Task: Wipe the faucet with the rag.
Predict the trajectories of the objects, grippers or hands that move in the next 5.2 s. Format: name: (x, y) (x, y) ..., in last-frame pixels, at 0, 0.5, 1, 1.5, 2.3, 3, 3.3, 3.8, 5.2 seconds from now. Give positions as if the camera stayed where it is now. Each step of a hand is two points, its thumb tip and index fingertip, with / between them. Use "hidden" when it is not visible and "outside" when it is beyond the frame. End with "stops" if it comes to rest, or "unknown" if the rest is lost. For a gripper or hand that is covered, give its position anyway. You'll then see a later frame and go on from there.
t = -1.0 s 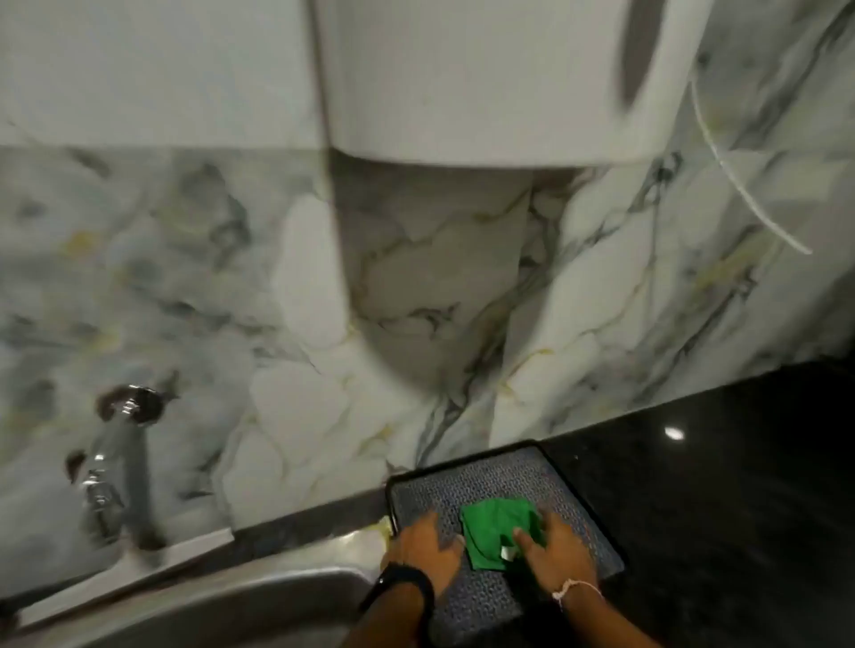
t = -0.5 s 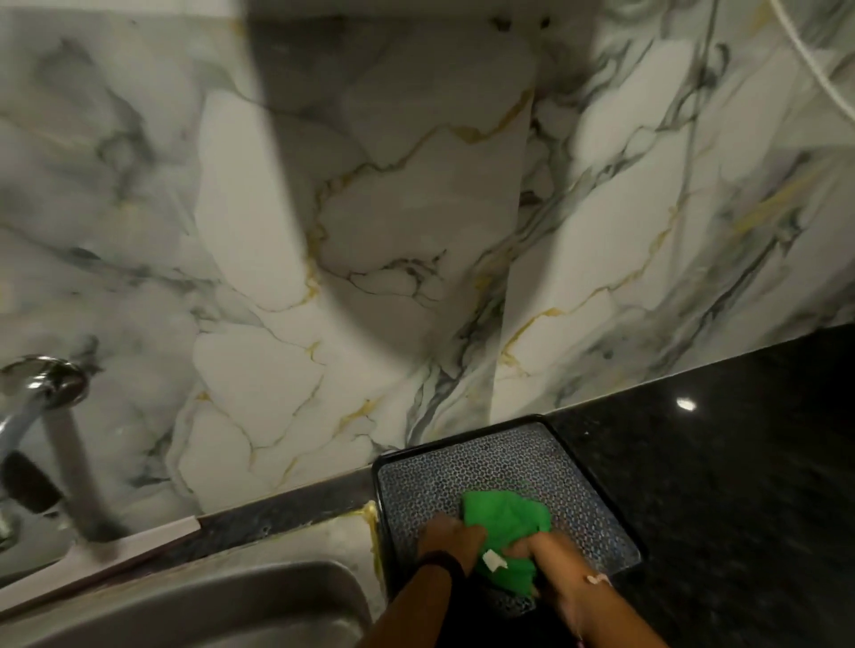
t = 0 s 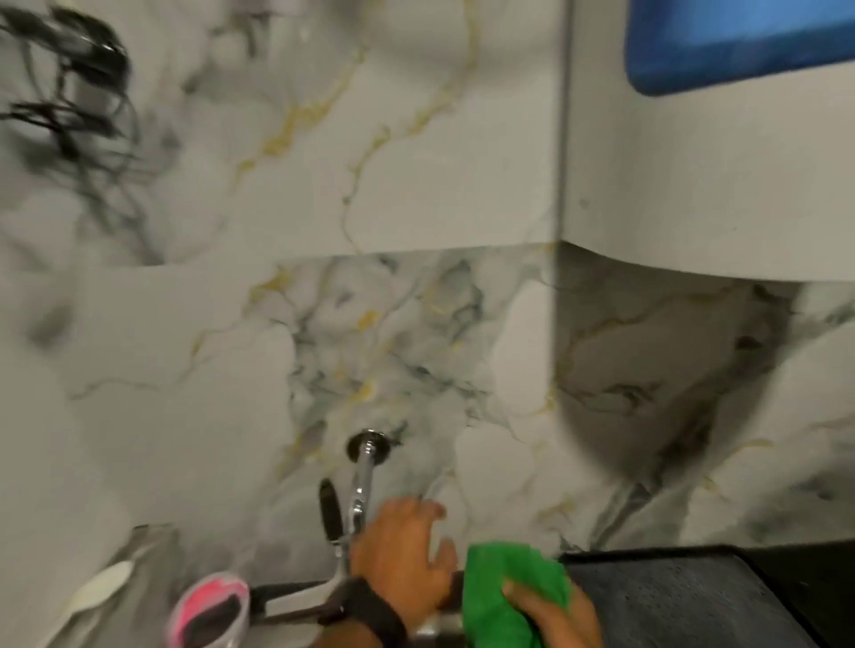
green rag: (512, 592) (384, 456) (337, 481) (357, 455) (348, 457) (337, 518) (373, 533) (347, 456) (355, 470)
left hand: (445, 552)/(442, 541) (335, 368)/(356, 324) stops
right hand: (516, 586)/(523, 550) (384, 475)/(374, 451) (353, 467)/(327, 487) (355, 471)/(342, 450) (326, 488)/(342, 442) (350, 480)/(327, 494) (370, 518)/(353, 495) (330, 500)/(317, 463) (327, 533)/(321, 525)

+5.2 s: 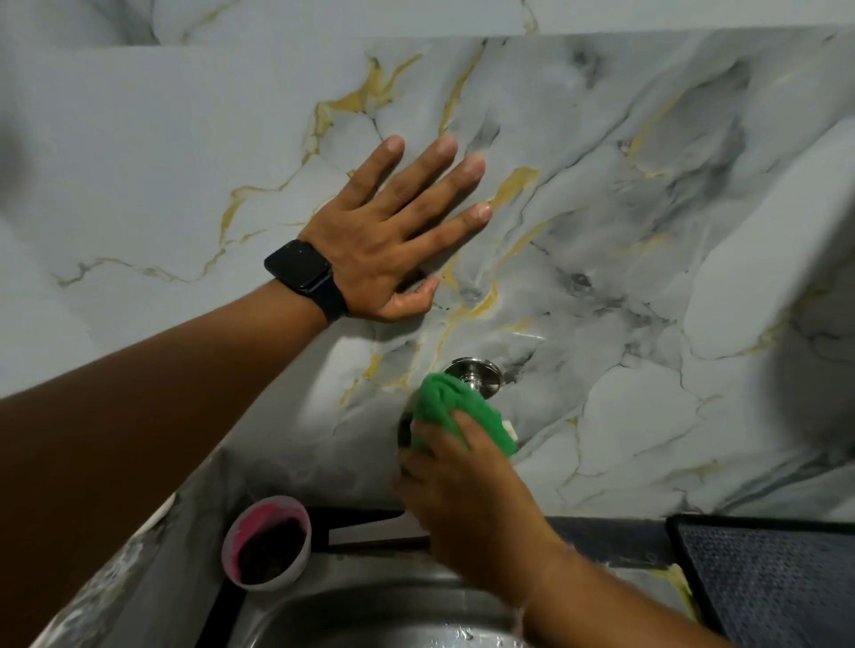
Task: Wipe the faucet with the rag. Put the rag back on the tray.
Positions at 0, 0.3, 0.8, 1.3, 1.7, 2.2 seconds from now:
green rag: (458, 413) (462, 409) (512, 505) (512, 515) outside outside
left hand: (440, 258)/(486, 182) (441, 259)/(485, 183) (441, 261)/(485, 186) (491, 360)/(503, 256) outside outside/(840, 632)
right hand: (425, 496)/(414, 482) (443, 483)/(409, 452) (505, 486)/(503, 440) (486, 578)/(463, 507) outside outside

